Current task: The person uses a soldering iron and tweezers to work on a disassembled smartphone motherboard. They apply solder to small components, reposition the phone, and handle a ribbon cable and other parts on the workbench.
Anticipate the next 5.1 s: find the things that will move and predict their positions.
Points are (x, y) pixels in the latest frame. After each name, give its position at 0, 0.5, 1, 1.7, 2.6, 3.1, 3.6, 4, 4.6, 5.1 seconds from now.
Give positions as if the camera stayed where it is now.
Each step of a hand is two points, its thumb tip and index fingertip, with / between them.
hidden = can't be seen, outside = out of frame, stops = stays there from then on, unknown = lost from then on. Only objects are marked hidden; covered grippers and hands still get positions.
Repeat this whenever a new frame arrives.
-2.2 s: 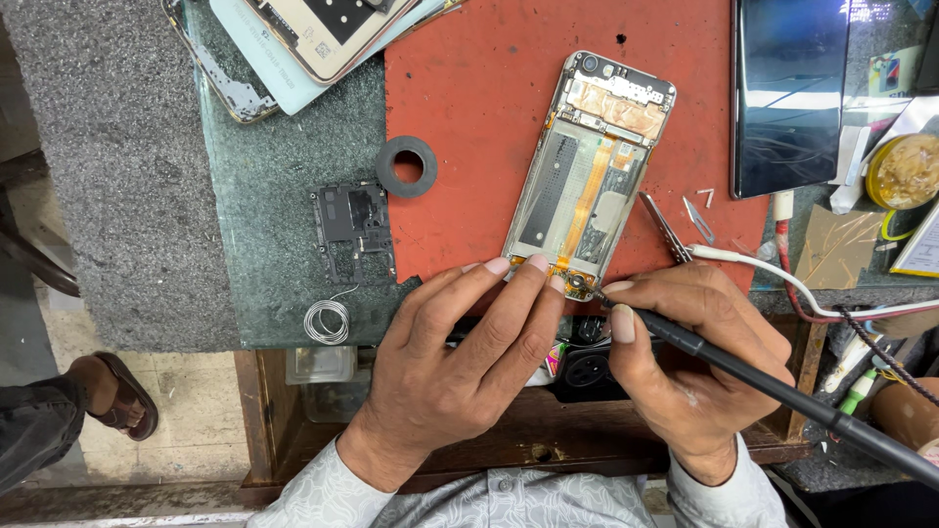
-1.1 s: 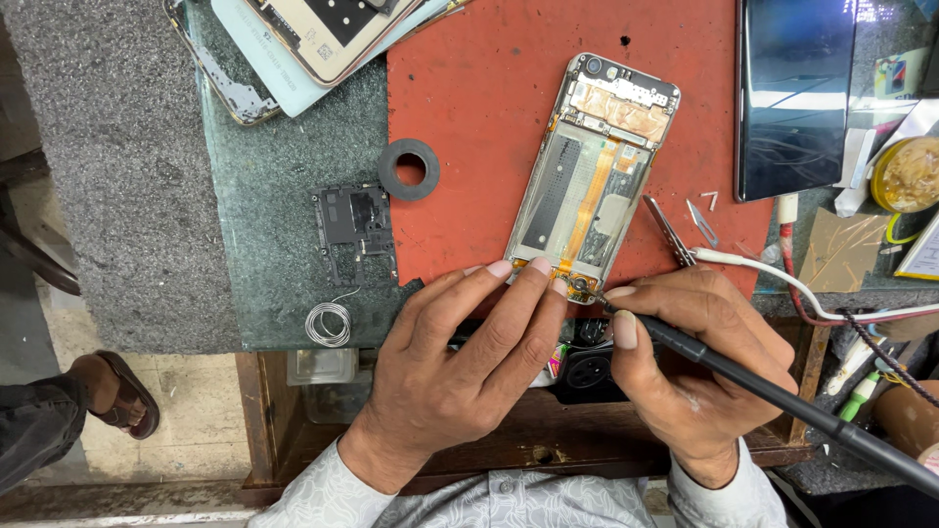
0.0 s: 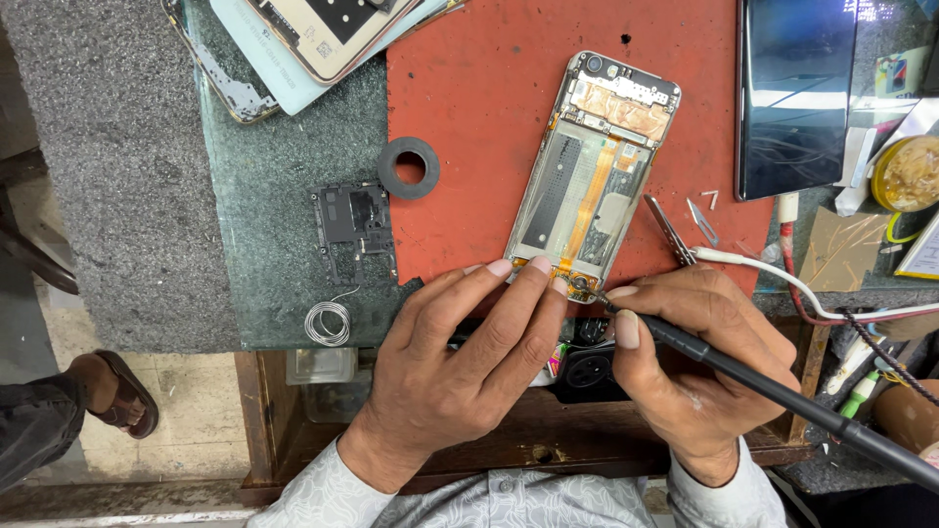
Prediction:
black soldering iron: (763, 386) (764, 386) (764, 389) (764, 386) (828, 386) outside outside hidden hidden hidden
left hand: (541, 314)/(555, 287) (543, 316)/(558, 288) (542, 313)/(557, 287) (543, 315)/(557, 289) (540, 312)/(557, 284) (518, 320)/(550, 284) (516, 321)/(554, 284) (521, 318)/(554, 286) stops
right hand: (624, 302)/(642, 287) (621, 304)/(639, 285) (622, 301)/(640, 285) (626, 301)/(645, 285) (811, 376)/(769, 323) outside outside outside (712, 237)/(742, 223) (711, 245)/(735, 234)

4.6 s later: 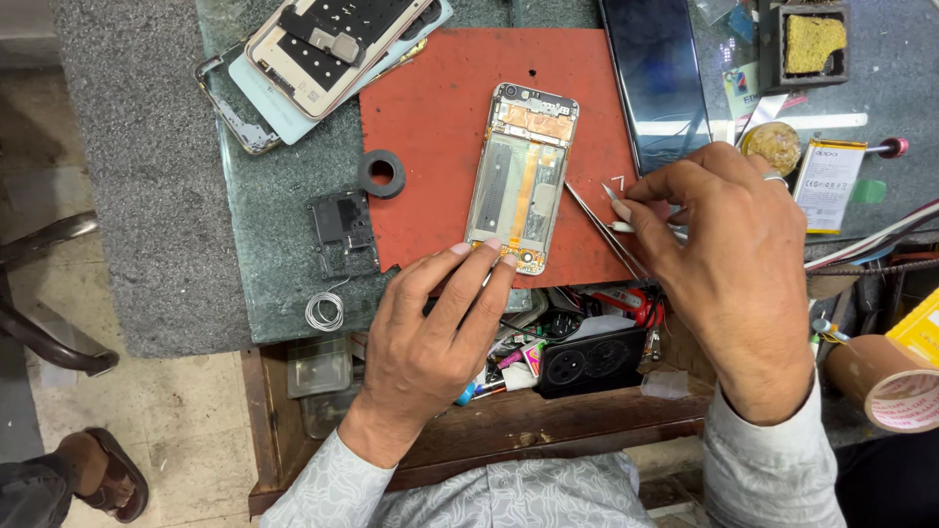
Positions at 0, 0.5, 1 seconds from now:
right hand: (623, 211)/(643, 197) (624, 217)/(641, 206) (632, 228)/(615, 197)

